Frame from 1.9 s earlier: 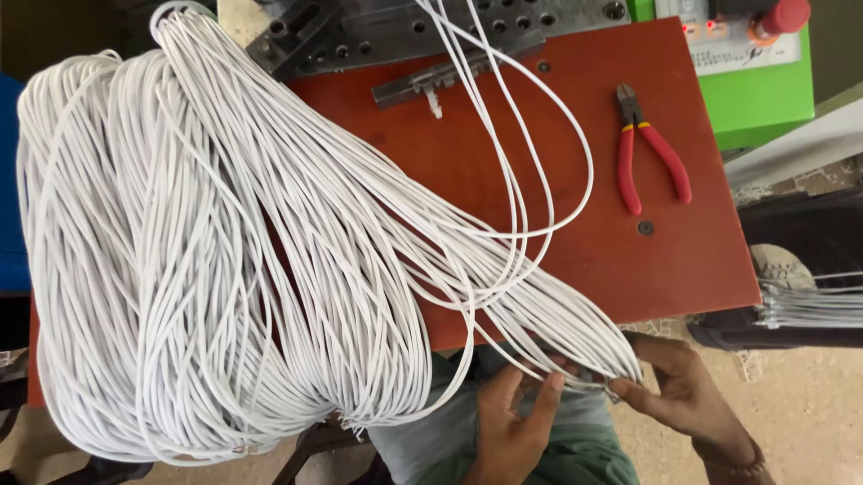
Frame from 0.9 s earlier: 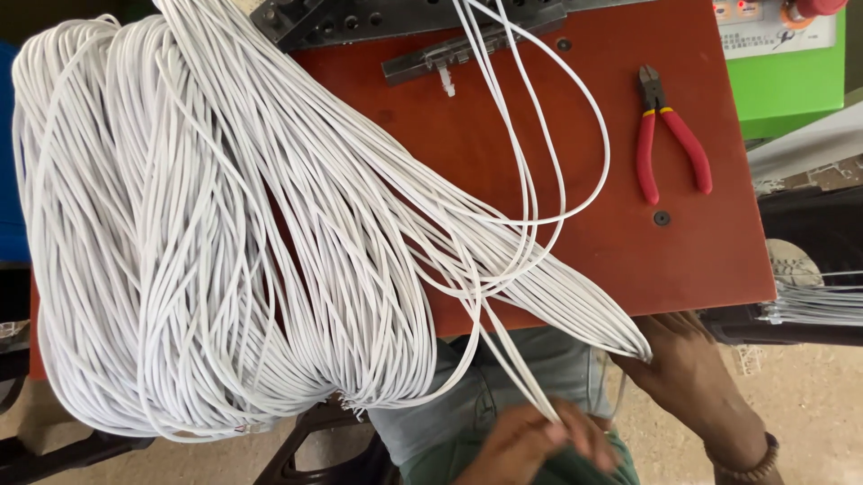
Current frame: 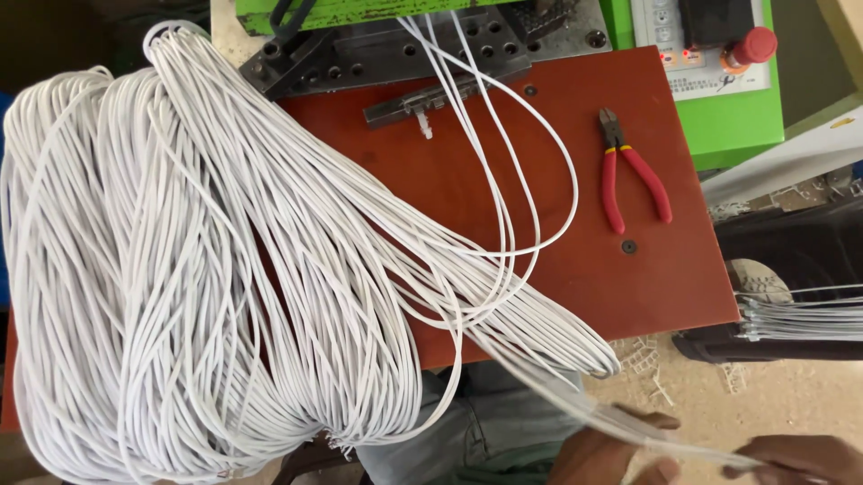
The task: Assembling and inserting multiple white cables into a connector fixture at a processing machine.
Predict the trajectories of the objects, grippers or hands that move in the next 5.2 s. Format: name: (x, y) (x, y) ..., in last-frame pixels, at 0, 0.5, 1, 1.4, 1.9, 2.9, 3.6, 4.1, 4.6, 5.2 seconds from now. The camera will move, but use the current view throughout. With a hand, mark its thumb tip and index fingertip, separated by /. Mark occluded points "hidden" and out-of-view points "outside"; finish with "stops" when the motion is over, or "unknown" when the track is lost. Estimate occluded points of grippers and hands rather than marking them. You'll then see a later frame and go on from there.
bunch of three white cables: (607, 420) (638, 432) (583, 425) (568, 427) (724, 238) (678, 212) (677, 216) (659, 209) (652, 208) (643, 206)
metal fixture bar with white plug: (431, 98) (431, 98) (431, 98) (431, 98) (431, 98) (462, 80) (482, 95) (475, 107) (473, 109) (468, 110)
left hand: (679, 465)/(669, 435) (633, 439)/(629, 440) (599, 384)/(623, 401) (594, 373)/(614, 381) (580, 85)/(592, 95) (423, 136)/(422, 71) (449, 137)/(440, 113) (457, 136)/(461, 92) (457, 139)/(457, 97) (461, 138)/(457, 103)
right hand: (750, 475)/(733, 468) (752, 430)/(720, 395) (688, 338)/(651, 318) (685, 312)/(669, 294) (646, 67)/(650, 34) (572, 95)/(565, 92) (550, 112)/(545, 106) (511, 106)/(501, 86) (509, 102)/(496, 72) (505, 111)/(489, 63)

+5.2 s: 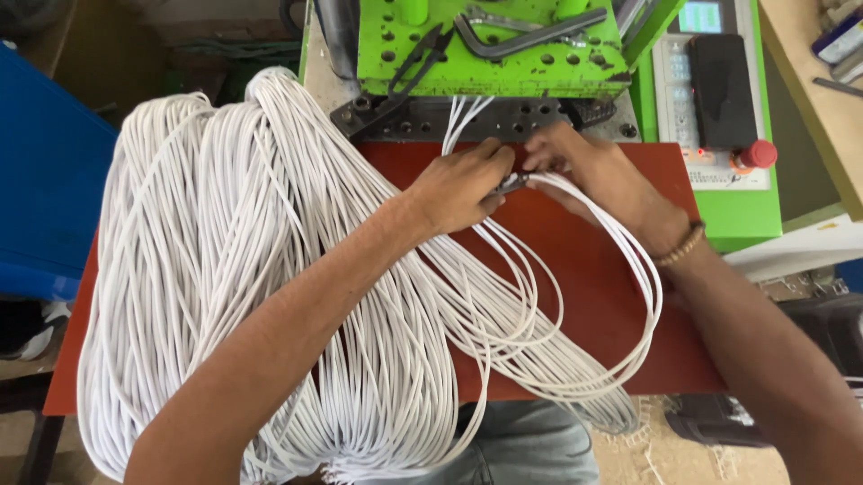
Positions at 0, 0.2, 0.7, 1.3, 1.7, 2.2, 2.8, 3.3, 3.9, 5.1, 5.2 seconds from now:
left hand: (495, 201)/(497, 173) (494, 201)/(495, 170) (498, 210)/(491, 186) (504, 205)/(494, 184) (503, 205)/(496, 181) (499, 208)/(494, 181) (495, 210)/(492, 187) stops
right hand: (541, 187)/(536, 148) (545, 190)/(550, 160) (559, 173)/(560, 160) (550, 187)/(551, 171) (562, 184)/(552, 162) (557, 178)/(539, 143) (571, 175)/(564, 146) (581, 169)/(579, 147) (574, 180)/(573, 155) (568, 182)/(566, 129) (569, 183)/(564, 131)

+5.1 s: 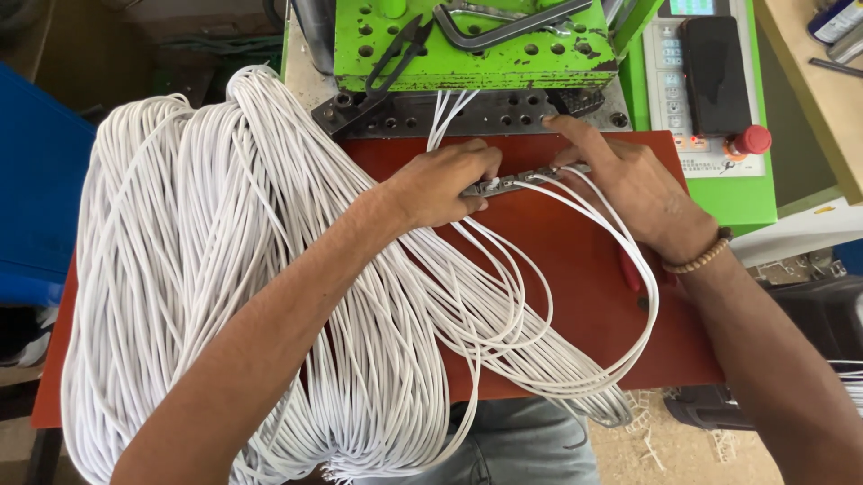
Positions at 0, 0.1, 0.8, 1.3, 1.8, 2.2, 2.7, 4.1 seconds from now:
bunch of four white cables: (507, 263) (507, 263) (507, 263) (508, 261) (509, 244) (507, 240) (504, 240) (501, 248)
slotted metal fixture bar: hidden hidden hidden hidden hidden (453, 28) (442, 26) (455, 48)
left hand: (482, 210)/(481, 185) (482, 210)/(481, 185) (482, 210)/(480, 186) (460, 163)/(477, 146) (450, 171)/(450, 161) (448, 171)/(447, 164) (447, 178)/(449, 171) (446, 123)/(457, 149)
right hand: (560, 176)/(556, 122) (561, 177)/(555, 124) (557, 177)/(537, 141) (559, 137)/(541, 109) (492, 32)/(497, 34) outside outside (494, 38)/(495, 35)

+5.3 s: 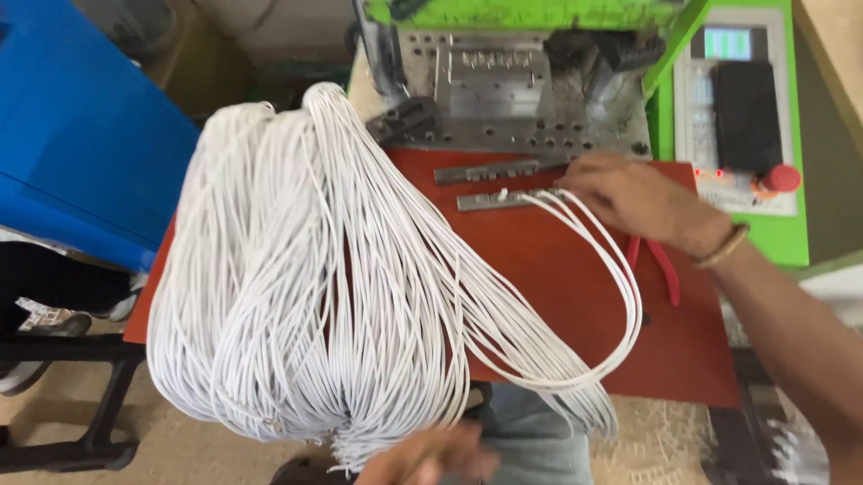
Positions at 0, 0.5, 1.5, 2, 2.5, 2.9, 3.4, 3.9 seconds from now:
bunch of three white cables: (631, 296) (627, 330) (544, 234) (547, 229) (543, 240) (549, 248) (556, 249) (553, 259)
metal fixture bar with white plug: (519, 198) (531, 217) hidden hidden (503, 86) stops
right hand: (575, 201)/(563, 186) (594, 222)/(571, 198) (545, 97)/(545, 91) (548, 90)/(536, 82) (554, 105)/(514, 78) (550, 106)/(509, 85) (537, 99)/(497, 79) (551, 103)/(518, 78)

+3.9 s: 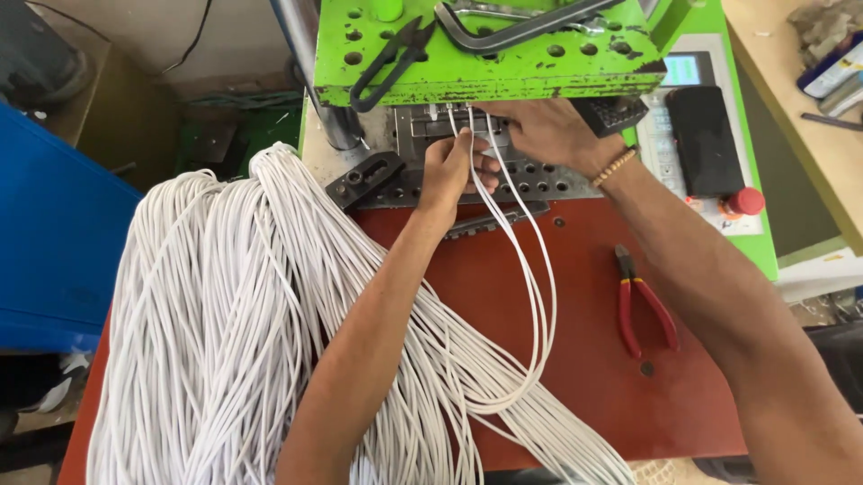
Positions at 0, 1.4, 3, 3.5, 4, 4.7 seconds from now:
bunch of three white cables: (537, 296) (538, 293) (564, 313) stops
metal fixture bar with white plug: (461, 109) (459, 112) (467, 92) hidden hidden hidden
right hand: (519, 128)/(479, 101) (525, 131)/(493, 111) outside/(629, 475) unknown

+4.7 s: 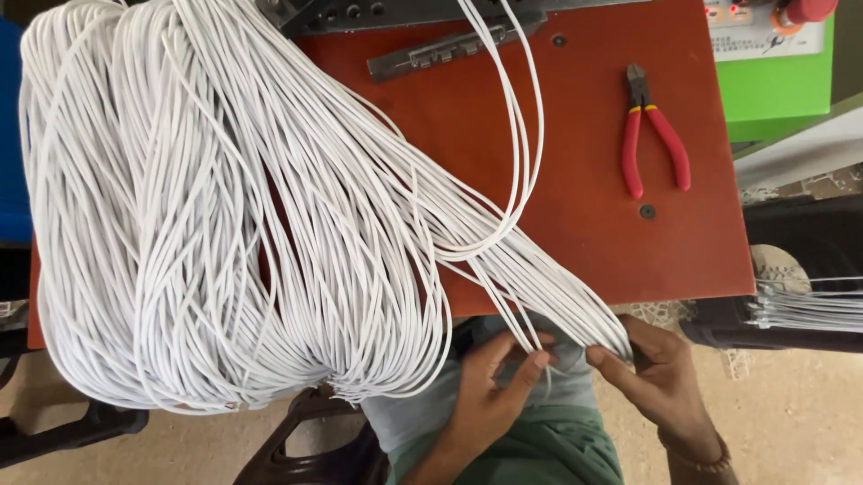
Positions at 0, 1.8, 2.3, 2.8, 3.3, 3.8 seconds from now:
bunch of four white cables: (512, 321) (651, 374) (691, 430) (617, 376) (593, 391) (625, 382)
right hand: (590, 354)/(588, 341) (723, 421)/(719, 425) (791, 428)/(781, 405) (713, 371)/(690, 327) (732, 240)/(652, 193) (594, 260)/(575, 274)

